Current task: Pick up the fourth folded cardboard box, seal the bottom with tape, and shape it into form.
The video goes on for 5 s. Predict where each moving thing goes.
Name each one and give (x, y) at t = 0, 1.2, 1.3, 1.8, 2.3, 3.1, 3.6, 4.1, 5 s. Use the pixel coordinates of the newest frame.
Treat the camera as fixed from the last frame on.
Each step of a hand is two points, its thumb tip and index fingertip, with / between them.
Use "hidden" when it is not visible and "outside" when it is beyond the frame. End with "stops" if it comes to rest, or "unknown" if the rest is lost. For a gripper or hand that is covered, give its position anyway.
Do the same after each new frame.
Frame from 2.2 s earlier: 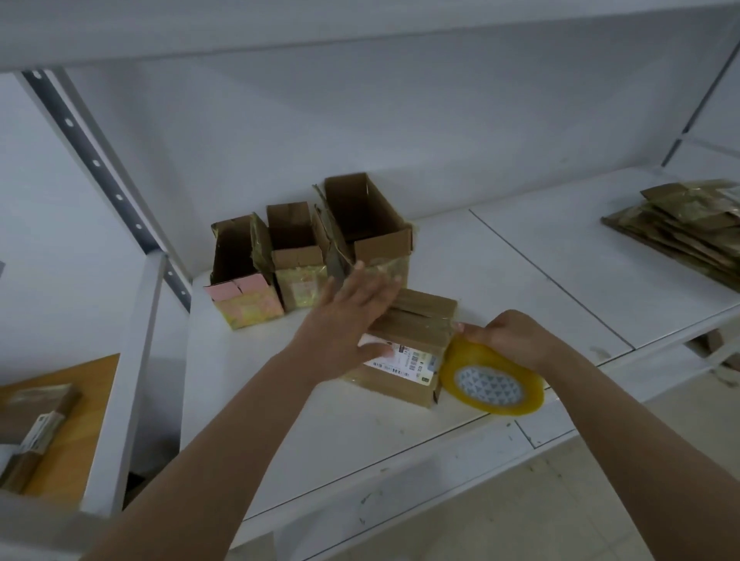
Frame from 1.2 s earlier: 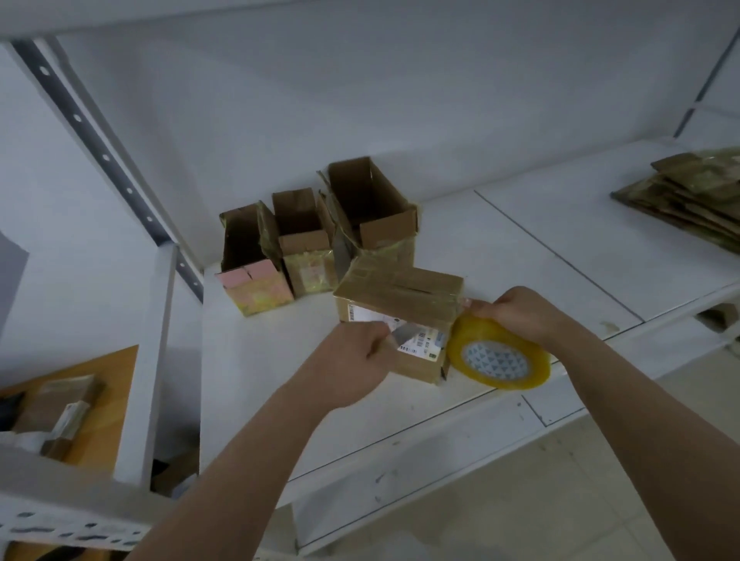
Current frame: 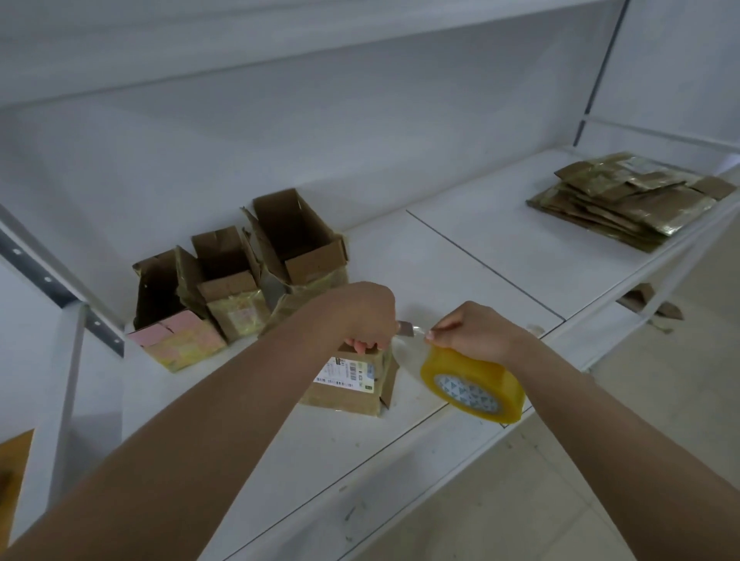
small brown cardboard box with white labels: (350, 372) (335, 373) (318, 378) (300, 403) (300, 403) (300, 403) (300, 403) (300, 403) (311, 393)
roll of yellowish clear packing tape: (472, 385) (475, 378) (460, 378) (433, 372) (419, 347) (453, 370) (419, 399) (417, 427) (453, 437)
yellow utility knife: (402, 330) (366, 342) (344, 356) (331, 295) (315, 293) (207, 401) (282, 408) (271, 316) (370, 327)
left hand: (385, 329)/(375, 347) (361, 378)/(356, 364) (343, 392)/(330, 376) (384, 288)/(360, 307) (348, 286)/(342, 306) (228, 382)/(236, 415) (288, 396)/(309, 433) (306, 303)/(295, 332) (365, 325)/(355, 365)
right hand: (423, 333)/(422, 335) (434, 311)/(431, 319) (415, 314)/(412, 320) (379, 301)/(377, 314) (438, 313)/(403, 291) (383, 333)/(405, 326) (361, 370)/(380, 363) (355, 385)/(375, 380) (399, 381)/(392, 400)

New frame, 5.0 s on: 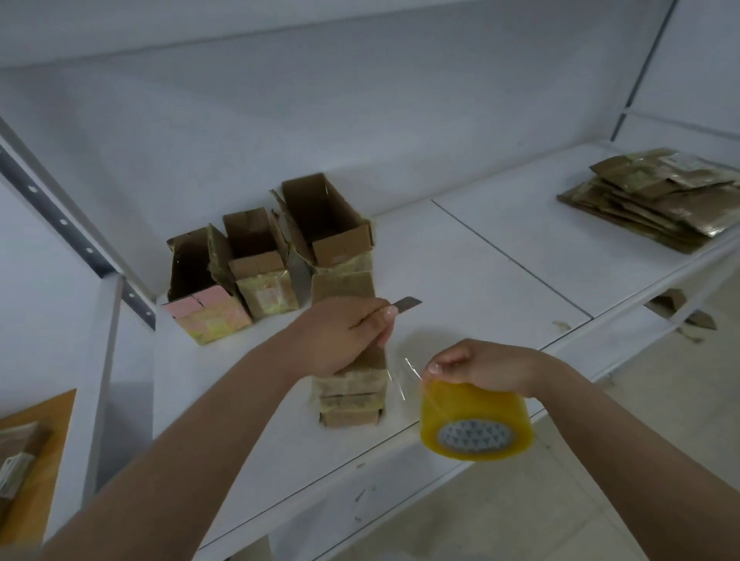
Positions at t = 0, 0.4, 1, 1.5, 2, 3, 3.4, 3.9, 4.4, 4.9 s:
small brown cardboard box with white labels: (349, 361) (357, 358) (367, 358) (355, 353) (367, 371) (386, 344) (395, 345) stops
roll of yellowish clear packing tape: (475, 422) (482, 410) (488, 417) (504, 419) (490, 402) (499, 374) (491, 351) (476, 364) (488, 348) (509, 342)
yellow utility knife: (399, 308) (412, 353) (405, 334) (390, 317) (359, 305) (374, 331) (360, 284) (403, 268) (338, 292) (270, 339)
left hand: (395, 306)/(383, 345) (412, 344)/(377, 376) (405, 331)/(373, 362) (378, 362)/(363, 328) (380, 326)/(346, 310) (384, 366)/(394, 297) (381, 274)/(374, 296) (439, 286)/(412, 304) (369, 297)/(353, 320) (298, 330)/(284, 364)
right hand: (423, 365)/(416, 383) (426, 372)/(416, 371) (430, 363)/(427, 371) (446, 370)/(449, 368) (440, 347)/(438, 352) (453, 319)/(446, 321) (447, 291)/(433, 296) (443, 302)/(431, 307) (467, 325)/(438, 308) (456, 304)/(456, 300)

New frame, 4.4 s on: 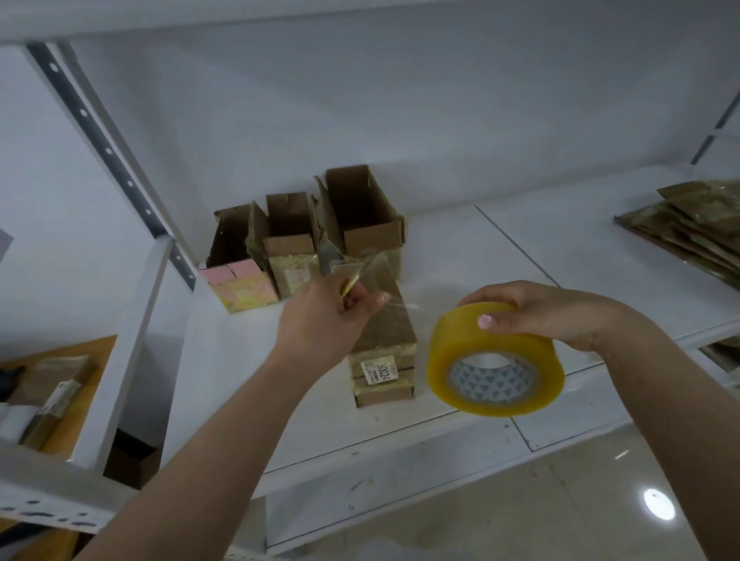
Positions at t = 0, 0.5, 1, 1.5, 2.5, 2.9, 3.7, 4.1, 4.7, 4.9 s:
small brown cardboard box with white labels: (379, 333) (379, 333) (379, 333) (379, 333) (379, 333) (372, 322) (387, 329) (396, 323) stops
roll of yellowish clear packing tape: (494, 361) (519, 358) (506, 355) (464, 377) (443, 411) (455, 413) (474, 456) (483, 456) (496, 472) (514, 483)
yellow utility knife: (353, 281) (284, 315) (282, 345) (325, 366) (299, 346) (416, 291) (419, 356) (420, 384) (420, 345) (420, 333)
left hand: (383, 290)/(363, 310) (311, 311)/(293, 342) (309, 338)/(300, 369) (342, 347)/(348, 385) (321, 354)/(323, 359) (418, 287)/(407, 332) (401, 321)/(387, 353) (433, 378)/(386, 391) (430, 367)/(400, 385) (416, 340)/(396, 360)
right hand: (472, 332)/(453, 313) (469, 311)/(474, 308) (449, 319)/(467, 313) (418, 354)/(433, 343) (396, 373)/(411, 355) (409, 364)/(428, 372) (430, 399)/(429, 401) (444, 393)/(433, 394) (458, 396)/(448, 403) (473, 407)/(473, 419)

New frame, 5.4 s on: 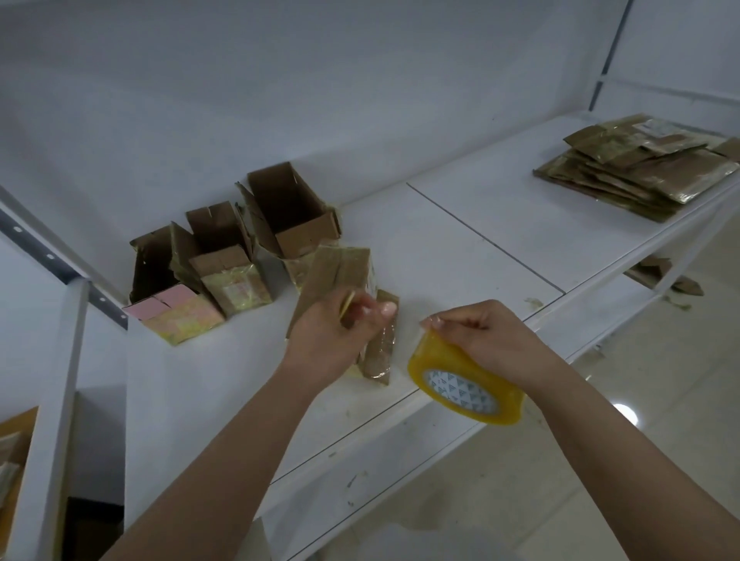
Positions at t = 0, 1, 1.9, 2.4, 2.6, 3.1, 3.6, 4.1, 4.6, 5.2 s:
small brown cardboard box with white labels: (343, 303) (333, 312) (324, 307) (315, 313) (314, 312) (316, 355) (325, 354) (325, 364) (320, 356) (275, 377)
roll of yellowish clear packing tape: (465, 381) (434, 295) (366, 322) stops
yellow utility knife: (348, 302) (239, 324) (202, 419) stops
left hand: (397, 305)/(376, 312) (266, 318)/(267, 317) (307, 328)/(308, 311) (294, 315)/(280, 291) (288, 317)/(276, 280) (253, 287)/(270, 246) (287, 300)/(297, 280) (267, 302)/(294, 291) (275, 304)/(294, 285) (224, 298)/(280, 304)
right hand: (425, 314)/(415, 317) (452, 267)/(457, 266) (329, 328)/(352, 300) (322, 312)/(349, 284) (316, 307)/(336, 287) (327, 296)/(343, 311) (330, 301)/(341, 317) (366, 282)/(345, 263) (346, 290)/(346, 272) (341, 398)/(330, 269)

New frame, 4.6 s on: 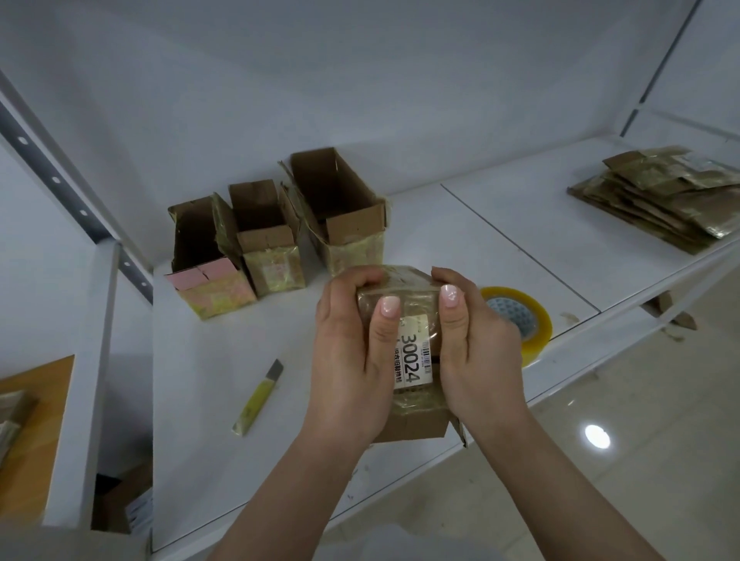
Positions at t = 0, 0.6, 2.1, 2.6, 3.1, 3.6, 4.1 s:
small brown cardboard box with white labels: (410, 347) (359, 364) (403, 274) (398, 303) (405, 311) (410, 329) (411, 326)
left hand: (385, 289)/(384, 272) (325, 277)/(359, 290) (380, 257)/(371, 226) (384, 262)/(365, 213) (374, 265)/(372, 247) (366, 264)/(376, 250) (375, 272)/(381, 252)
right hand: (462, 283)/(429, 265) (423, 391)/(410, 260) (418, 263)/(435, 229) (426, 274)/(429, 239) (426, 269)/(438, 264) (476, 255)/(426, 295) (454, 263)/(434, 244)

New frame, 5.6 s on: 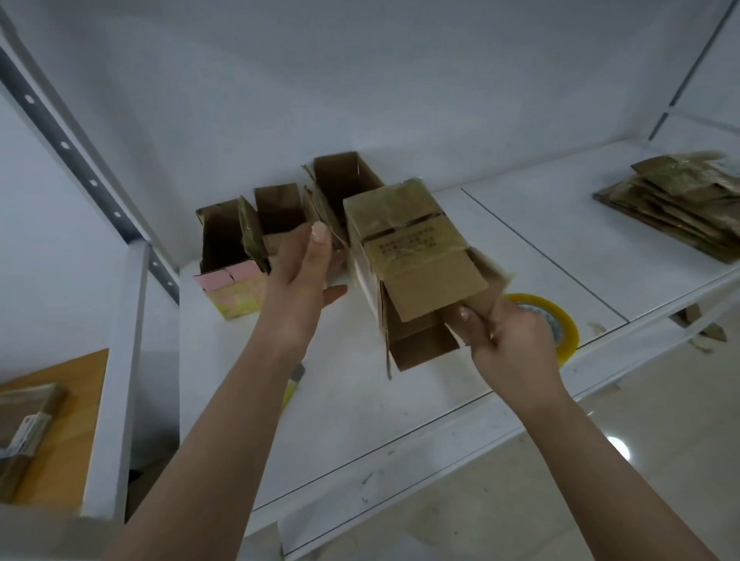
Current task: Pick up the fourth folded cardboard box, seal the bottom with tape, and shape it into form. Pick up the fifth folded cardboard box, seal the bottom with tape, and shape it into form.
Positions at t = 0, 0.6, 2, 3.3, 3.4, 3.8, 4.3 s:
small brown cardboard box with white labels: (419, 268) (425, 272) (426, 212) (415, 205) stops
left hand: (323, 224)/(338, 224) (381, 299)/(367, 310) (373, 220)/(374, 228) (481, 209)/(469, 197) (507, 231)/(499, 216) (707, 259)/(703, 233) outside
right hand: (467, 308)/(480, 331) (471, 279)/(485, 271) (456, 196)/(452, 206) (534, 230)/(541, 211) (568, 253)/(579, 232) outside outside

